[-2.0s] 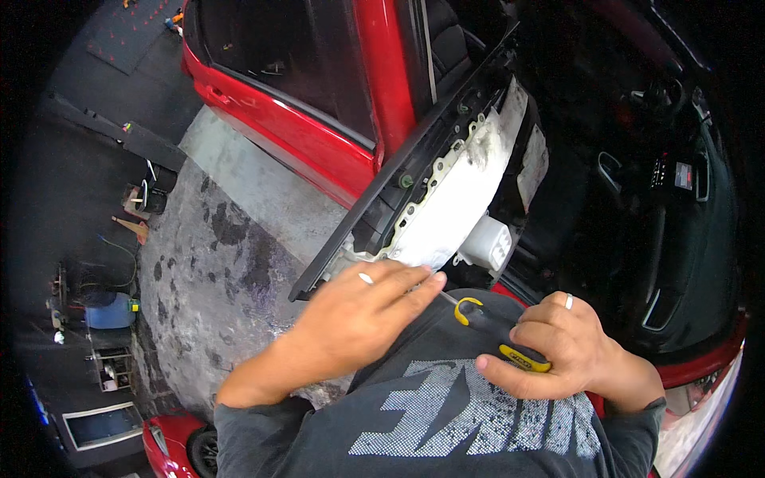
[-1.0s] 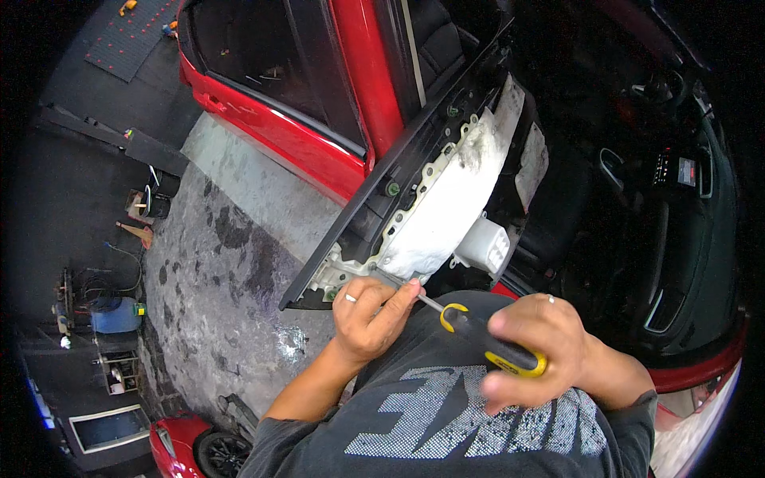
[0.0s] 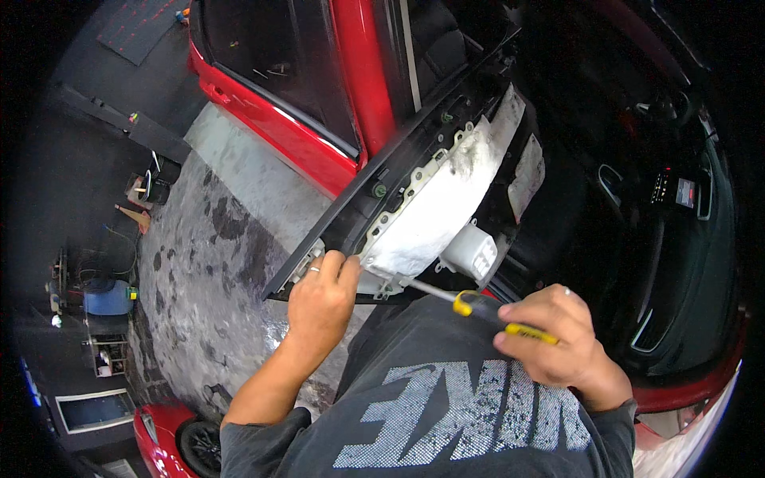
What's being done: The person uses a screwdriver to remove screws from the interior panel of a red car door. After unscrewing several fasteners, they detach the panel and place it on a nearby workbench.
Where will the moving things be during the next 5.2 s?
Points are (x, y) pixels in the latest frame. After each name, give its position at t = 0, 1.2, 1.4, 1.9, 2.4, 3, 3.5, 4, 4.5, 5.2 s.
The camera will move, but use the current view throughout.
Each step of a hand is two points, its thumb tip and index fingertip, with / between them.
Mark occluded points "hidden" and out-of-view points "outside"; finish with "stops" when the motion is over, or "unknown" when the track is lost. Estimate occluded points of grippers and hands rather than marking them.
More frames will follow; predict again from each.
yellow and black screwdriver: (466, 305) (463, 265) (464, 262) (470, 273) (471, 267) (478, 265) stops
left hand: (357, 275)/(353, 264) (409, 288)/(405, 278) (407, 249)/(426, 249) (405, 225)/(427, 238) (406, 225)/(425, 233) (406, 219)/(431, 231) (405, 220)/(426, 232) (403, 216)/(422, 229) (412, 221)/(424, 237) (411, 219)/(433, 235)
right hand: (506, 350)/(501, 340) (483, 303)/(495, 267) (490, 303)/(493, 269) (508, 312)/(515, 277) (504, 310)/(510, 266) (509, 316)/(522, 275) (528, 298)/(530, 268) (515, 317)/(531, 267) (508, 325)/(538, 270) (512, 320)/(544, 249)

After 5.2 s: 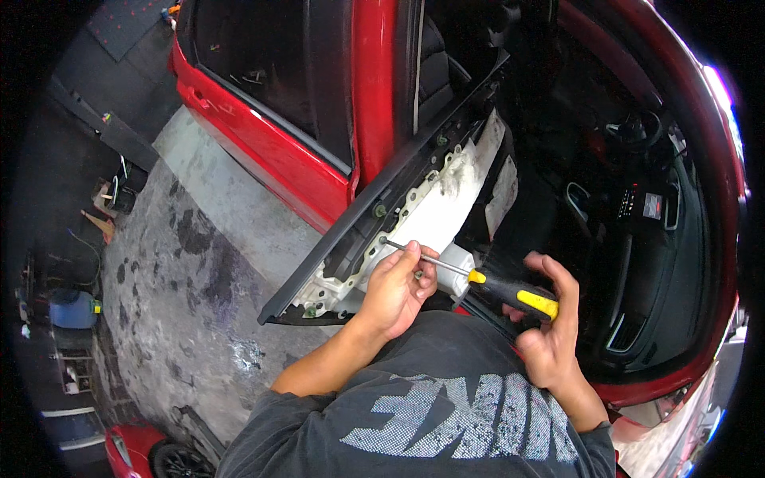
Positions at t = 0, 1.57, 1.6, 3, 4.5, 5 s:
yellow and black screwdriver: (477, 278) (505, 297) (510, 299) (494, 235) stops
left hand: (407, 239)/(428, 255) (400, 250)/(413, 253) (403, 252)/(415, 257) (436, 207)/(448, 207) (431, 200)/(447, 208) (429, 199)/(449, 207)
right hand: (519, 332)/(542, 267) (542, 327)/(538, 301) (546, 328)/(543, 301) (528, 244)/(513, 245) (530, 264)/(531, 235) (533, 255)/(520, 252)

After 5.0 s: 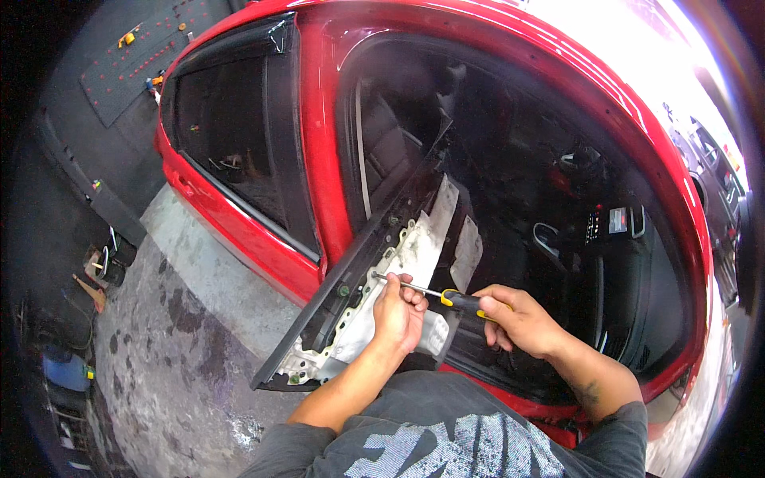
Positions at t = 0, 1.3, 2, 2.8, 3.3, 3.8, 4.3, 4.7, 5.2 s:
yellow and black screwdriver: (447, 298) (452, 296) (489, 286) (486, 312) (464, 286) (460, 259) stops
left hand: (390, 273)/(408, 278) (368, 270)/(391, 264) (375, 272)/(396, 262) (372, 276)/(391, 262) (405, 274)/(423, 272) (407, 242)/(419, 239) (404, 238)/(417, 235) (406, 238)/(423, 240) (405, 237)/(421, 240)
right hand: (481, 307)/(473, 306) (491, 323)/(481, 318) (513, 314)/(516, 303) (502, 343)/(509, 329) (496, 302)/(496, 287) (489, 273)/(489, 259) (491, 269)/(491, 253) (484, 254)/(482, 258) (488, 262)/(492, 241)

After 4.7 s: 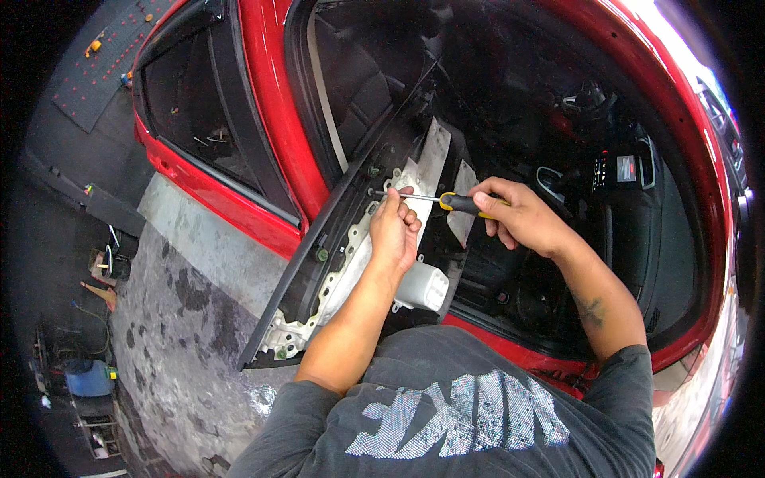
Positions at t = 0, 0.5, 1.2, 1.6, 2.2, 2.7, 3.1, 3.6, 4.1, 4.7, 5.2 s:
yellow and black screwdriver: (447, 201) (449, 202) (451, 203) (451, 203) (452, 198) (454, 194) (454, 184) (456, 201) (454, 206) (469, 212) (486, 276)
left hand: (390, 188)/(410, 189) (390, 188)/(408, 189) (394, 184)/(415, 186) (393, 183)/(417, 182) (392, 182)/(416, 185) (396, 182)/(417, 188) (402, 178)/(417, 186) (404, 181)/(420, 193) (388, 186)/(408, 185) (367, 181)/(391, 173) (412, 222)/(428, 224)
right hand: (475, 203)/(475, 207) (480, 212)/(484, 188) (487, 211)/(482, 207) (495, 224)/(483, 207) (487, 212)/(486, 192) (495, 211)/(491, 195) (517, 181)/(495, 199) (501, 225)/(495, 228) (489, 229)/(485, 217) (504, 237)/(493, 214) (492, 308)/(491, 285)

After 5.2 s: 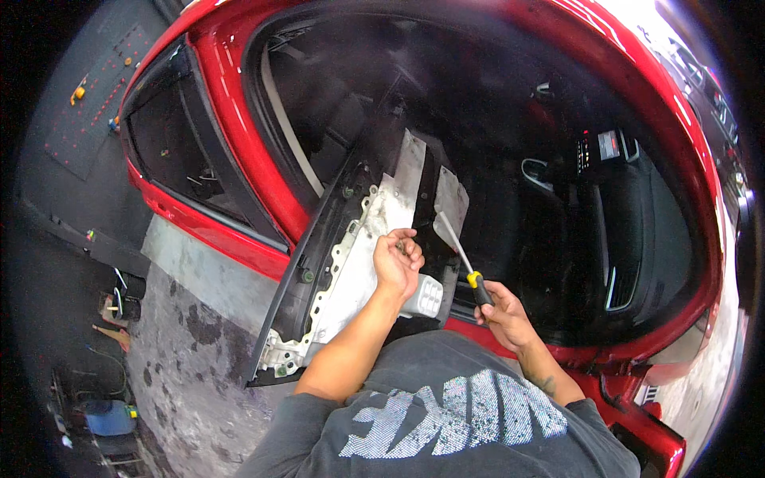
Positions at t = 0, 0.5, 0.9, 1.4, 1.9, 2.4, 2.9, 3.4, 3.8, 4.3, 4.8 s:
yellow and black screwdriver: (473, 277) (388, 316) (376, 339) (378, 337) (376, 341) (375, 345) (373, 349) (377, 339) (377, 337) (380, 336) (374, 339)
left hand: (393, 234)/(410, 235) (342, 296)/(364, 323) (341, 323)/(357, 352) (348, 321)/(363, 350) (345, 326)/(360, 353) (344, 331)/(359, 360) (342, 336)/(354, 362) (349, 326)/(359, 355) (349, 323)/(359, 353) (352, 321)/(362, 350) (346, 326)/(357, 354)
right hand: (483, 307)/(481, 285) (404, 287)/(404, 272) (346, 203)/(365, 194) (346, 201)/(364, 197) (351, 192)/(352, 194) (351, 188)/(351, 190) (350, 188)/(348, 189) (354, 182)/(355, 188) (352, 184)/(356, 190) (352, 190)/(354, 193) (354, 191)/(360, 187)

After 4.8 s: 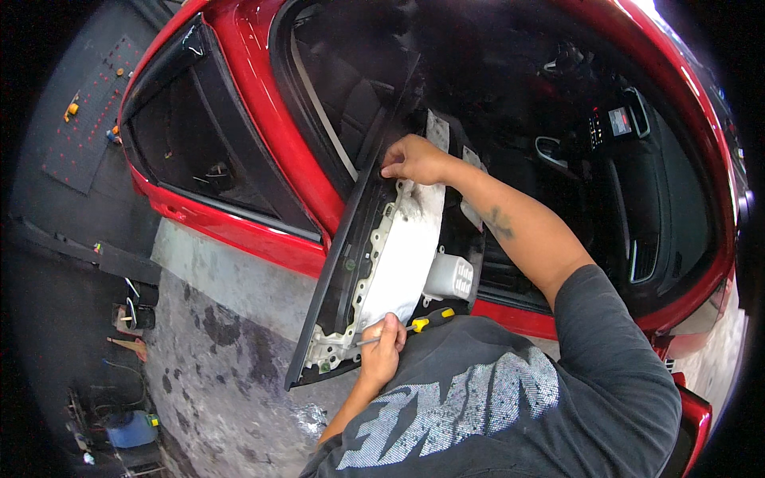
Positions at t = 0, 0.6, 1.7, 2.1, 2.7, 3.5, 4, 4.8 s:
yellow and black screwdriver: (417, 325) (420, 320) (439, 305) (478, 226) (468, 185) (461, 160) (462, 163) (466, 165)
left hand: (388, 314)/(400, 342) (393, 308)/(403, 336) (398, 279)/(413, 314) (430, 189)/(442, 188) (418, 175)/(427, 173) (411, 164)/(423, 166) (411, 163)/(432, 166) (416, 163)/(433, 160)
right hand: (384, 173)/(388, 170) (387, 189)/(402, 175) (455, 304)/(445, 293) (493, 252)/(492, 223) (489, 197)/(481, 180) (484, 175)/(475, 153) (510, 166)/(491, 153) (504, 153)/(507, 151)

